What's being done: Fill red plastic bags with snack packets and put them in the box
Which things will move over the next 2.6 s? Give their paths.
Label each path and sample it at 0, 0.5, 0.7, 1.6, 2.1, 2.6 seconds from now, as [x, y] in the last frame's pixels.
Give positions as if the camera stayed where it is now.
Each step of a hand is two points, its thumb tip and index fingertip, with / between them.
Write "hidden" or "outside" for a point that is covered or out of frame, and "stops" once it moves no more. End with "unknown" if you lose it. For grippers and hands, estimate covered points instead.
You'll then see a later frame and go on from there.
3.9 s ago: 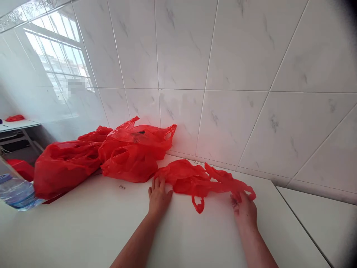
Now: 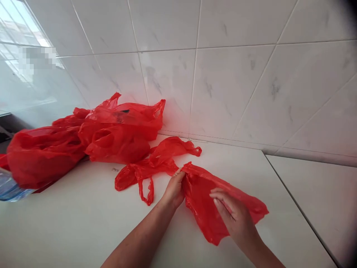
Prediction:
red plastic bag: [215, 203] [214, 192] [239, 202] [226, 208] [202, 214] [216, 222]
left hand: [190, 171]/[190, 173] [189, 171]/[187, 175] [202, 179]/[199, 184] [199, 202]/[211, 195] [204, 198]/[210, 196] [192, 203]/[204, 189]
right hand: [215, 203]/[209, 199] [231, 200]/[229, 194] [214, 197]/[208, 199] [216, 205]/[209, 197] [217, 220]/[212, 223] [234, 214]/[220, 210]

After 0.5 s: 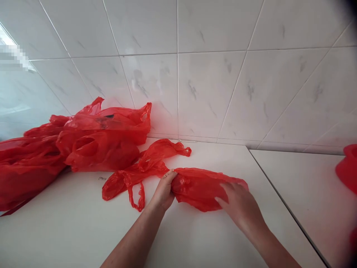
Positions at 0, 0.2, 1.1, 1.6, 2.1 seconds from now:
red plastic bag: [204, 189] [225, 196] [214, 203] [193, 212] [206, 218]
left hand: [179, 171]/[177, 175] [191, 178]/[188, 183] [189, 200]/[201, 193] [194, 196]/[199, 193] [183, 202]/[194, 187]
right hand: [219, 195]/[217, 189] [203, 194]/[198, 197] [205, 201]/[198, 194] [207, 215]/[203, 219] [222, 208]/[210, 205]

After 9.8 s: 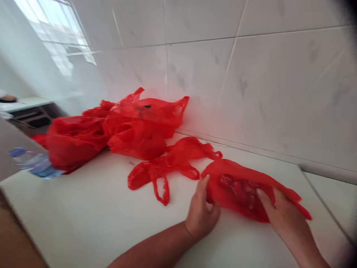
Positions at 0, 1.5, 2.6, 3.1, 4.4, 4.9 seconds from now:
red plastic bag: [245, 192] [277, 258] [256, 232] [256, 220] [105, 151] [87, 183]
left hand: [214, 205]/[208, 176] [269, 205]/[299, 195] [248, 205]/[250, 212] [225, 226]/[228, 233] [102, 164]/[89, 159] [158, 182]/[160, 177]

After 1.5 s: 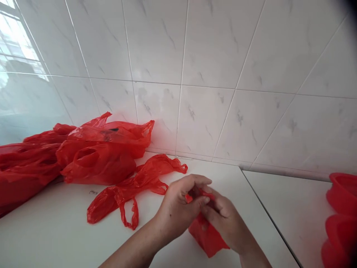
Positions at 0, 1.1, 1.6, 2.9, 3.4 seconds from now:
red plastic bag: [208, 231] [206, 224] [210, 216] [60, 182] [28, 227]
left hand: [200, 195]/[209, 183] [198, 203]/[198, 208] [185, 228]/[186, 231] [56, 196]/[37, 195] [126, 206]/[128, 200]
right hand: [203, 195]/[196, 190] [215, 198]/[208, 192] [223, 187]/[221, 182] [223, 192]/[222, 190] [220, 191]/[220, 190]

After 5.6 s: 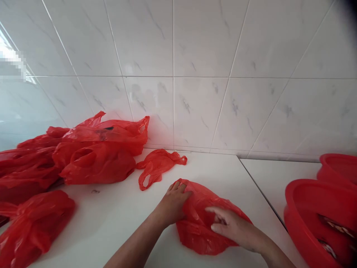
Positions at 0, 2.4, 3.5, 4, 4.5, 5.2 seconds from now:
red plastic bag: [205, 220] [203, 203] [200, 203] [200, 203] [202, 204] [198, 209]
cream and red snack packets: hidden [317, 196] [195, 206] stops
dark red and gold snack packets: hidden outside hidden hidden hidden [195, 226]
left hand: [181, 211]/[194, 195] [185, 218]/[188, 218] [184, 219]/[188, 216] [185, 220]/[188, 214] [184, 219]/[189, 218] [182, 219]/[187, 217]
right hand: [215, 224]/[208, 209] [306, 198]/[308, 187] unknown

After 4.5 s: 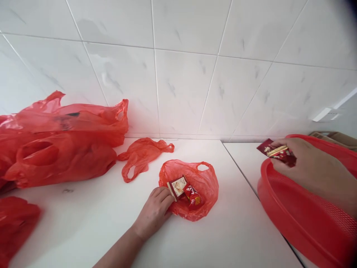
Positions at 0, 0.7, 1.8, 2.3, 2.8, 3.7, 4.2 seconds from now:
red plastic bag: [190, 189] [186, 194] [183, 199] [185, 198] [186, 173] [193, 204] [194, 198]
left hand: [172, 205]/[177, 203] [170, 205]/[175, 203] [141, 210]/[156, 204] [156, 202]/[153, 204] [130, 162]/[125, 158] [193, 181]/[190, 167] [185, 180]/[191, 186]

